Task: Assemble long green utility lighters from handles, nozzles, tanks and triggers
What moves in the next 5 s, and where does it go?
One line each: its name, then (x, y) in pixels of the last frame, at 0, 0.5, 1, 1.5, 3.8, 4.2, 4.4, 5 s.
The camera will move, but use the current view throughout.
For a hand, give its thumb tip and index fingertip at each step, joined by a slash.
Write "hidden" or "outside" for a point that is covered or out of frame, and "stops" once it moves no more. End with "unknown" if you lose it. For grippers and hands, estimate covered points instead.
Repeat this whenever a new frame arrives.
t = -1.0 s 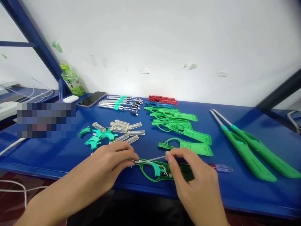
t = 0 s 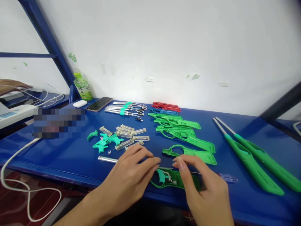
metal nozzle with teal collar and tube: (112, 161) (126, 164) stops
clear fuel tank: (136, 144) (136, 144) (136, 144) (135, 146) (173, 165) (173, 165) (172, 166) (171, 171)
small white valve lever: (110, 152) (110, 152) (110, 152) hidden hidden (127, 147) (138, 161) (152, 164)
left hand: (154, 163)/(161, 161) (116, 139)/(118, 140) (113, 138)/(115, 138) (129, 146)/(128, 145) (109, 144)/(110, 148) (127, 147)/(125, 149) (140, 157)/(136, 163) (153, 159)/(152, 168)
right hand: (179, 162)/(176, 162) (180, 162)/(177, 163) (184, 161)/(182, 159) (193, 160)/(200, 156) (176, 170)/(172, 162) (177, 170)/(173, 163) (175, 170)/(171, 165) (175, 174)/(169, 172)

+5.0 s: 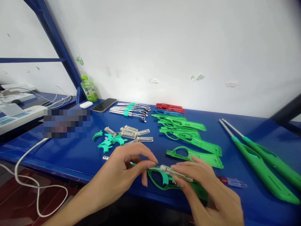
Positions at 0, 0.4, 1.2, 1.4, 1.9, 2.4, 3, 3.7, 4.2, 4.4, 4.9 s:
metal nozzle with teal collar and tube: (132, 164) (132, 164) (132, 164) (132, 164) (113, 159) (123, 160) stops
clear fuel tank: (175, 173) (172, 174) (164, 181) (163, 182) (204, 165) (190, 173) stops
small white valve lever: (157, 165) (158, 169) (154, 178) (154, 181) (189, 157) (179, 171) stops
left hand: (158, 160)/(156, 169) (162, 163)/(162, 167) (160, 174)/(137, 174) (161, 173)/(136, 173) (158, 162)/(167, 162) (169, 165)/(172, 171) stops
right hand: (179, 176)/(173, 173) (179, 177)/(173, 175) (178, 179)/(164, 185) (178, 180)/(164, 185) (202, 171)/(197, 164) (196, 174)/(190, 172) (196, 174)/(189, 169) (198, 175)/(190, 169) (196, 174)/(189, 169) stops

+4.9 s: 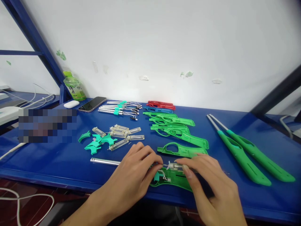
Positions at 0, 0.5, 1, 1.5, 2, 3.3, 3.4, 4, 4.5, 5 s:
metal nozzle with teal collar and tube: (109, 162) (109, 162) (108, 163) (108, 163) (110, 163) (125, 164) (124, 165) (106, 161) stops
clear fuel tank: (178, 166) (176, 167) (174, 167) (173, 167) (176, 165) (180, 167) (179, 167) (178, 171) stops
small white valve lever: (169, 165) (168, 166) (167, 166) (165, 166) (168, 164) (169, 165) (169, 165) (168, 170) stops
left hand: (160, 164)/(163, 167) (159, 164)/(162, 170) (159, 165)/(162, 170) (160, 165)/(162, 171) (161, 165)/(165, 166) (138, 166)/(149, 166) (138, 166)/(149, 167) (142, 172)/(154, 167) (141, 172)/(153, 169) (140, 175)/(154, 170)

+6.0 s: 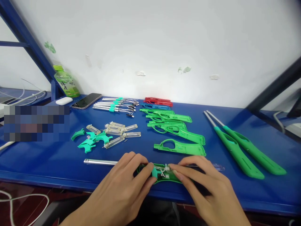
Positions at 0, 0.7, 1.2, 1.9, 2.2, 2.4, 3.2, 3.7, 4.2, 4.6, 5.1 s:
left hand: (151, 176)/(155, 175) (152, 176)/(157, 170) (152, 176)/(158, 169) (130, 180)/(165, 170) (131, 180)/(165, 171) (136, 176)/(164, 169) (152, 173)/(157, 169) (152, 173)/(155, 168) (152, 172)/(155, 171) (150, 174)/(153, 172) (150, 174)/(152, 167)
right hand: (179, 171)/(169, 165) (181, 166)/(171, 168) (182, 167)/(169, 167) (179, 173)/(173, 170) (185, 169)/(178, 165) (183, 170)/(177, 168) (183, 170)/(177, 172) (183, 170)/(177, 173) (182, 170)/(177, 172) (183, 170)/(177, 171) (181, 172)/(176, 171)

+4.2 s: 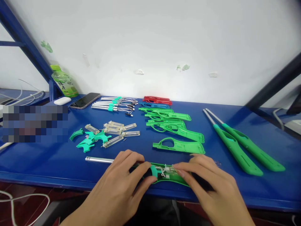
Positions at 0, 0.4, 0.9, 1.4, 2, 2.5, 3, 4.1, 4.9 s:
green handle half shell: (172, 176) (171, 176) (171, 176) (168, 175) (165, 172) (166, 173) (161, 175) stops
metal nozzle with teal collar and tube: (105, 161) (105, 161) (103, 161) (103, 160) (101, 161) (100, 161) (125, 163) stops
clear fuel tank: (173, 169) (173, 170) (173, 170) (180, 169) (172, 170) (173, 170) (176, 170) stops
green handle half shell: (180, 146) (180, 146) (180, 146) (180, 146) (180, 146) (180, 146) (180, 146) (178, 145) (176, 135)
left hand: (150, 171)/(154, 169) (149, 173)/(152, 171) (149, 172)/(151, 166) (150, 173)/(152, 166) (148, 178)/(150, 168) (148, 176)/(149, 168) (148, 177)/(150, 168) (128, 151)/(132, 148) (127, 149)/(136, 140)
right hand: (181, 168)/(175, 170) (181, 168)/(175, 170) (180, 170)/(174, 169) (162, 184)/(159, 163) (156, 184)/(152, 168) (156, 186)/(152, 170) (168, 181)/(166, 158) (192, 147)/(186, 136) (183, 137)/(181, 141)

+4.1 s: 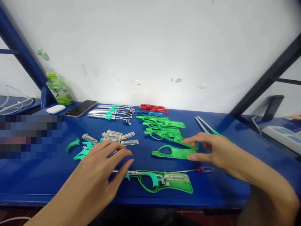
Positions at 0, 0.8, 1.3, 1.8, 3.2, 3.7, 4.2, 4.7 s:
green handle half shell: (175, 153) (173, 143) (170, 147) (164, 155) (168, 150) stops
green handle half shell: (176, 139) (176, 139) (176, 139) hidden (181, 139) (171, 157) (174, 171) (168, 177)
left hand: (130, 160)/(134, 157) (130, 159)/(137, 149) unknown
right hand: (189, 153)/(182, 143) (180, 145)/(179, 148) (182, 163)/(177, 118) (186, 154)/(175, 151) (187, 138)/(187, 140) (177, 159)/(170, 156) (183, 177)/(174, 165) (176, 183)/(170, 169)

